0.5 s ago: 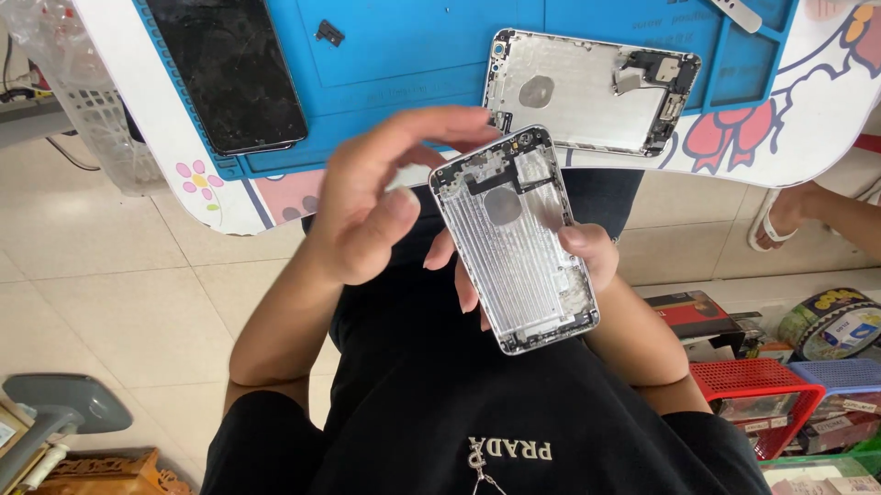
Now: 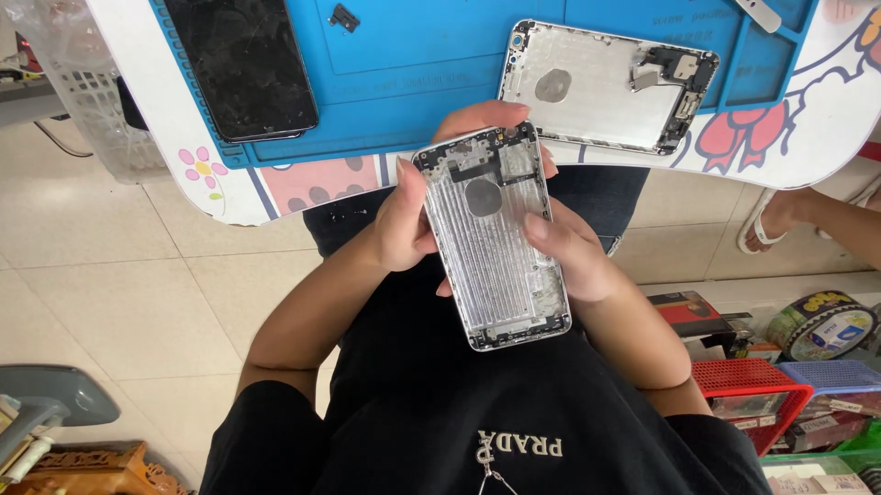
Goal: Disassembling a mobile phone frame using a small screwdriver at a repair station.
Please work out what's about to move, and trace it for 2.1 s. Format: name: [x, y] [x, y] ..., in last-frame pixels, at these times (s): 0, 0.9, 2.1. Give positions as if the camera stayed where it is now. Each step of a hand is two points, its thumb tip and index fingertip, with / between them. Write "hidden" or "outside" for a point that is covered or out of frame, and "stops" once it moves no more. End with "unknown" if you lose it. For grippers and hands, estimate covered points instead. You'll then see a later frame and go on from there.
silver phone frame with ribbed interior: [491, 237] [458, 189] [464, 199]
small gold screwdriver: hidden [551, 179] [493, 153]
left hand: [402, 161]/[516, 117] [362, 148]/[509, 83] [388, 109]/[536, 100]
right hand: [539, 220]/[454, 197] [497, 146]/[510, 121] [524, 119]/[522, 118]

